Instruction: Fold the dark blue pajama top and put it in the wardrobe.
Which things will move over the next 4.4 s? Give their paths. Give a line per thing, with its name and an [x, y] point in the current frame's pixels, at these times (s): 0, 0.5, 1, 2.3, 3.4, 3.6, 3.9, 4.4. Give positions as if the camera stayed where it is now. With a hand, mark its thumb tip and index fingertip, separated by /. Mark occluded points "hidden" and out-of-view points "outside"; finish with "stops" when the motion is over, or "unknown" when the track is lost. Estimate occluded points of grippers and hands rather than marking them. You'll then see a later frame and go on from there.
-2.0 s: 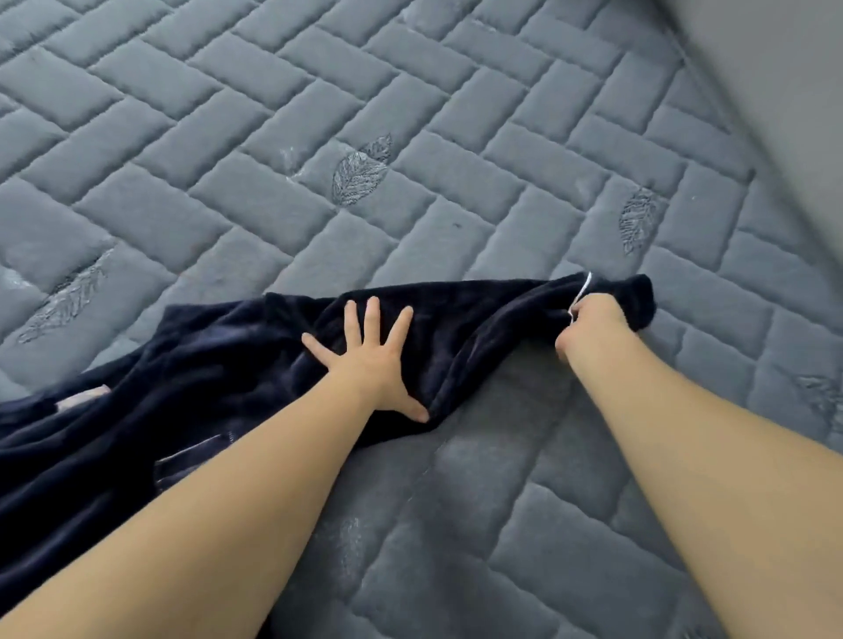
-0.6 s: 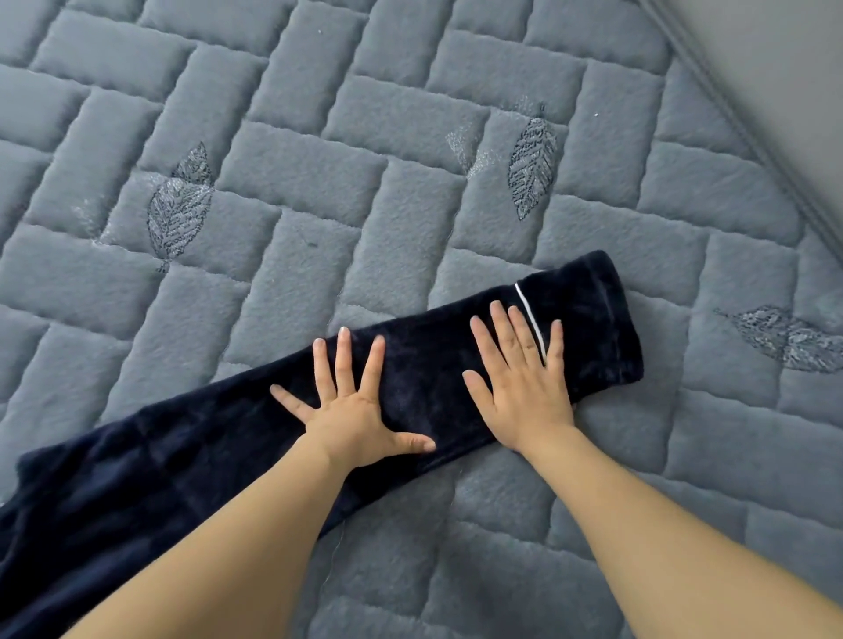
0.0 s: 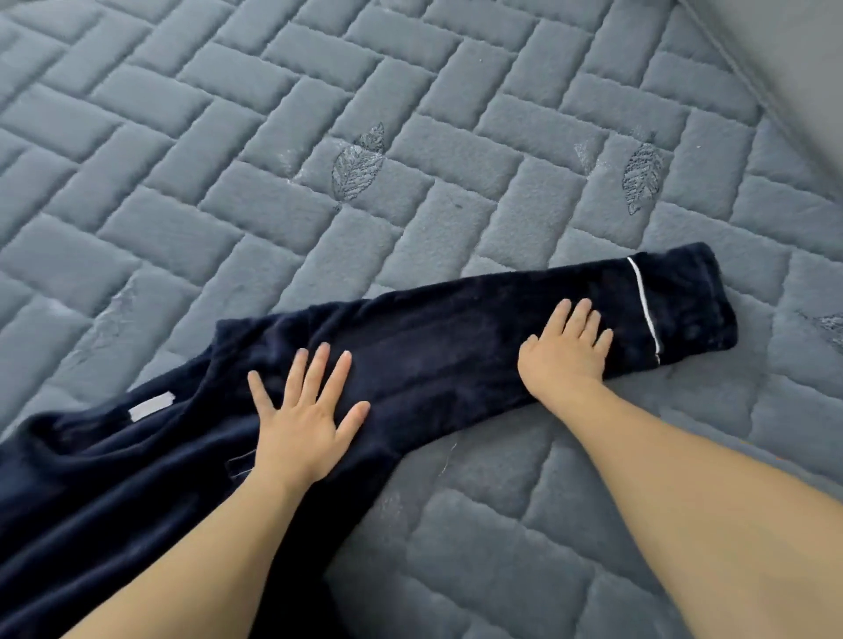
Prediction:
dark blue pajama top: [145, 527] [287, 548] [294, 483] [316, 379] stops
left hand: [363, 401]/[341, 350] [82, 450]/[70, 446] [104, 351]/[87, 323] outside outside outside outside outside
right hand: [537, 335]/[567, 301] [216, 373]/[245, 314] [200, 304]/[211, 260] outside outside outside outside [62, 519]/[89, 452]

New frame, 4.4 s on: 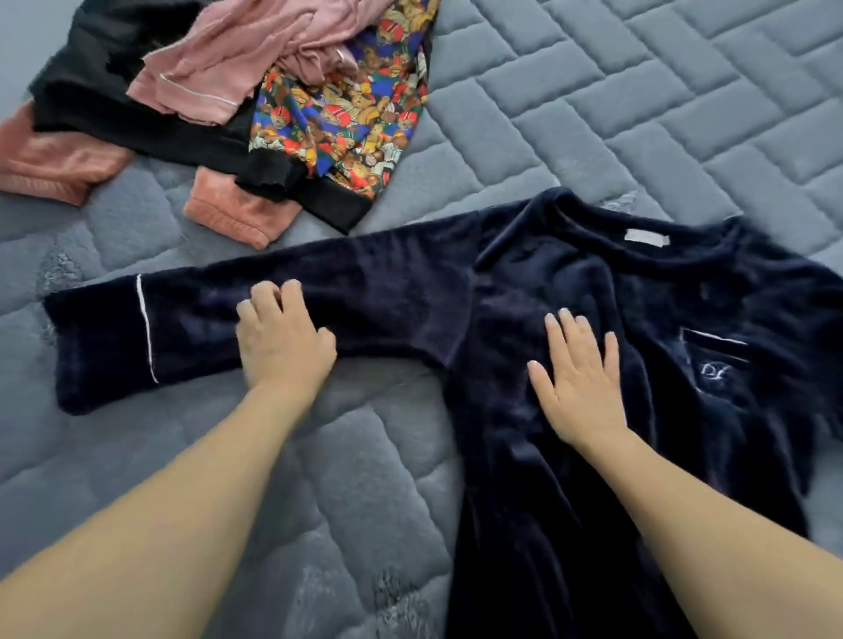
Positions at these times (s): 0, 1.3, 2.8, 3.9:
dark blue pajama top: [632, 422] [659, 534] [609, 498] [597, 423]
left hand: [333, 332]/[289, 291] outside [591, 364]/[562, 310] [562, 234]/[549, 222]
right hand: [536, 363]/[555, 320] outside [671, 384]/[707, 349] [706, 253]/[719, 251]

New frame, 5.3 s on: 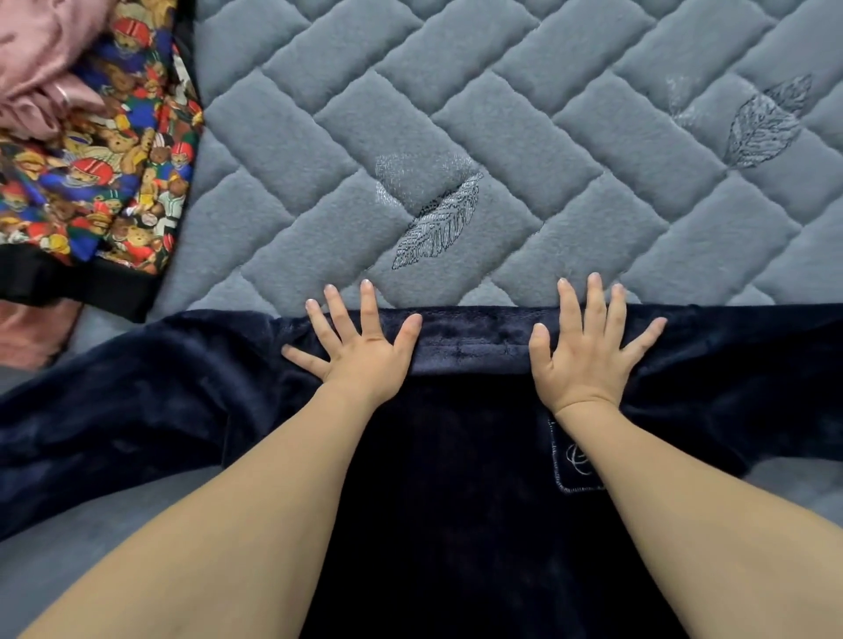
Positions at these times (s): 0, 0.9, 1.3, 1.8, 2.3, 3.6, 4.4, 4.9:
dark blue pajama top: [461, 507] [385, 499] [380, 578] [538, 550] [421, 470] [490, 507] [483, 499] [483, 499]
left hand: [416, 314]/[365, 281] outside outside [595, 387]/[626, 303] [681, 439]/[698, 352] [275, 387]/[256, 355] [404, 354]/[365, 305] [397, 352]/[359, 301]
right hand: [539, 327]/[564, 288] [232, 377]/[254, 324] [290, 403]/[292, 362] [740, 463]/[760, 424] outside [612, 332]/[674, 288] [563, 349]/[611, 302] [574, 361]/[609, 316]

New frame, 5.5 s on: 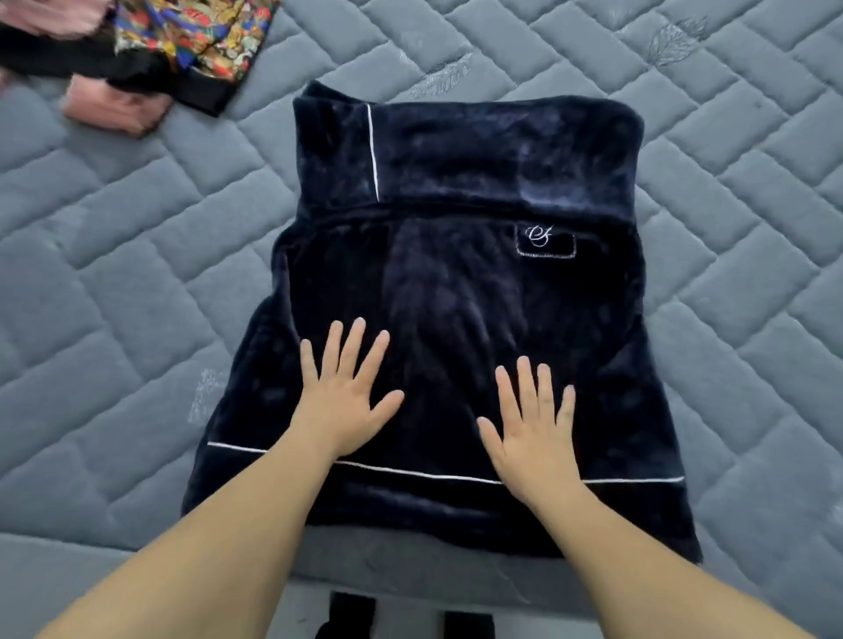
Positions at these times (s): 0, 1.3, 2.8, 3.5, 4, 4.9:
dark blue pajama top: [454, 329] [460, 262] [460, 285] [471, 253] [273, 197] [404, 296]
left hand: [399, 391]/[379, 330] [330, 268]/[333, 233] [388, 73]/[373, 117] [333, 178]/[333, 189] outside [540, 352]/[531, 324]
right hand: [484, 419]/[507, 372] [628, 289]/[611, 284] [579, 130]/[580, 153] [328, 140]/[364, 124] outside [555, 231]/[564, 238]

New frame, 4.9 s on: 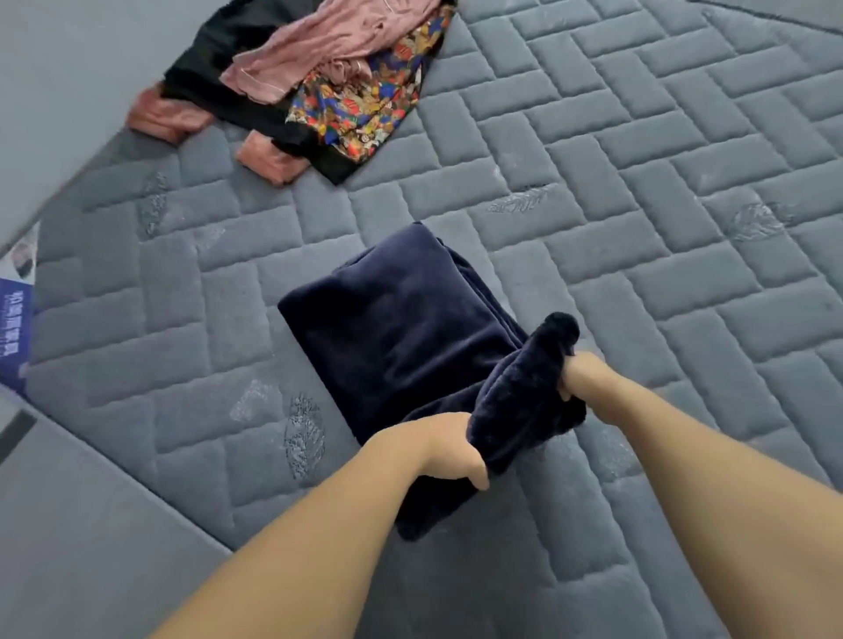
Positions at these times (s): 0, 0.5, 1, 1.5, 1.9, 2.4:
dark blue pajama top: [428, 369] [381, 316] [382, 318] [385, 311] [391, 318] [359, 333]
left hand: [488, 486]/[497, 455] [333, 281]/[311, 281] [310, 299]/[289, 310] [298, 300]/[295, 291] [347, 281]/[354, 280] [276, 307]/[287, 313]
right hand: [555, 378]/[558, 389] [430, 238]/[442, 235] [443, 247]/[458, 252] [435, 243]/[457, 244] [439, 244]/[456, 252] [341, 235]/[355, 268]

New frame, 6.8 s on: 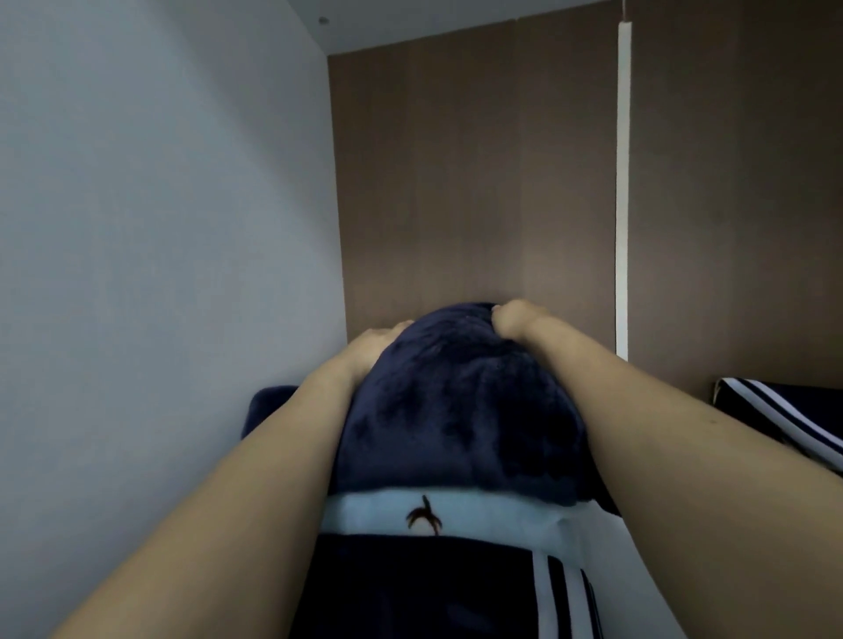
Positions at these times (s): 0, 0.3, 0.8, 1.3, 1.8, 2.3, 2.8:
dark blue pajama top: [454, 408] [458, 409] [468, 386] [414, 415] [414, 415] [414, 415] hidden
left hand: [426, 347]/[414, 322] [413, 335]/[411, 321] [401, 300]/[390, 330] [469, 158]/[440, 116] unknown
right hand: [495, 311]/[503, 316] [497, 313]/[505, 314] [521, 242]/[534, 253] [651, 138]/[677, 68] unknown

